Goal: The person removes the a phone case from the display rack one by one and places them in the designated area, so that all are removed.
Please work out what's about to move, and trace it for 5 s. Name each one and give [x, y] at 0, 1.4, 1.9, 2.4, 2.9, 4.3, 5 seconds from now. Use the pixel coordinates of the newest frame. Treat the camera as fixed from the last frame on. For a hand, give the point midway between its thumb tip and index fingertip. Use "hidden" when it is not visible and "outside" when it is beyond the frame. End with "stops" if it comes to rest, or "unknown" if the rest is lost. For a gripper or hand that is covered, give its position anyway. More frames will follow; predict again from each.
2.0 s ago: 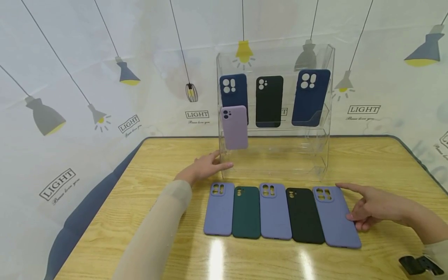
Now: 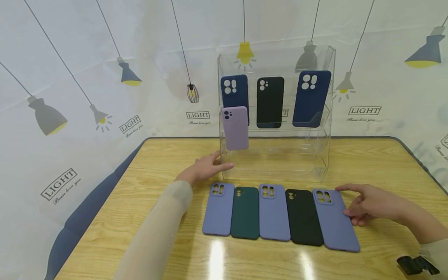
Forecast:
light lilac phone case: [235, 128] [235, 128] [235, 128] [235, 128] [235, 128] [235, 131] [272, 98]
right hand: [334, 197] [335, 195] [337, 176] [292, 126] [246, 113] [242, 122] [284, 89]

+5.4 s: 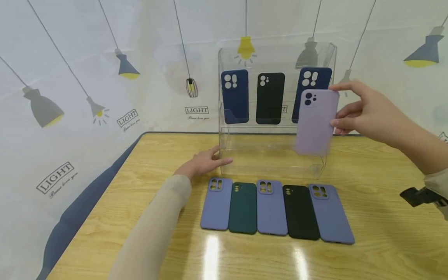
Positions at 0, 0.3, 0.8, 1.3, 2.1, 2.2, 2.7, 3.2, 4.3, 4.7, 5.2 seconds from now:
light lilac phone case: [316, 122] [338, 147] [356, 176] [361, 205] [364, 213] stops
navy blue phone case: [313, 82] [313, 82] [313, 82] [313, 82] [313, 82] [313, 82] [313, 82] [313, 82] [313, 82] [311, 94] [305, 96]
right hand: [325, 107] [342, 126] [358, 157] [359, 185] [358, 191] [358, 191] [353, 173] [341, 130] [316, 77] [312, 82] [305, 86]

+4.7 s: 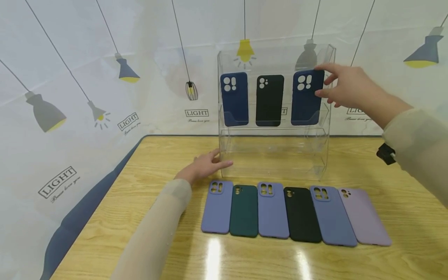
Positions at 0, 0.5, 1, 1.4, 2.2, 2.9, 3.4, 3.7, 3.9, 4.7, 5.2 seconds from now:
navy blue phone case: [307, 97] [303, 98] [302, 98] [301, 86] [365, 129] [395, 190] [396, 200] [397, 203] [396, 206] [395, 215] [395, 216]
right hand: [311, 83] [305, 88] [304, 87] [309, 76] [369, 114] [389, 167] [386, 178] [387, 181] unknown

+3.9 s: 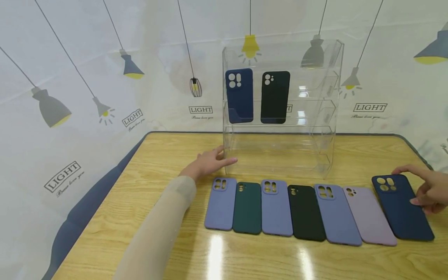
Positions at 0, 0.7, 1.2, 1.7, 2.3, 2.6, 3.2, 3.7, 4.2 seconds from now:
navy blue phone case: [404, 206] [403, 215] [403, 216] [403, 224] stops

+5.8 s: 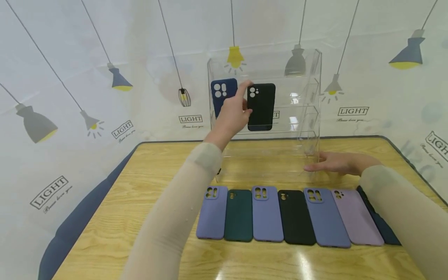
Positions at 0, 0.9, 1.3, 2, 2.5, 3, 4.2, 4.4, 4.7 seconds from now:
black phone case: [261, 107] [236, 105] [205, 144] [186, 189] [187, 206] [187, 210] [187, 214] stops
left hand: [251, 98] [225, 98] [197, 132] [183, 173] [185, 189] [186, 193] [185, 196] [185, 195] [188, 188]

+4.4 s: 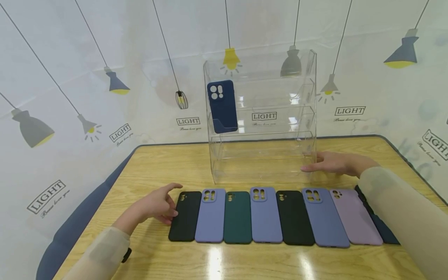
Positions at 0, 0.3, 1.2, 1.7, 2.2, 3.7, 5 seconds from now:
navy blue phone case: [223, 107] [223, 107] [223, 107] [223, 107] [224, 108] [228, 98] [178, 129]
left hand: [183, 198] [186, 190] [204, 109] [212, 97] [215, 96] [219, 88] [171, 117]

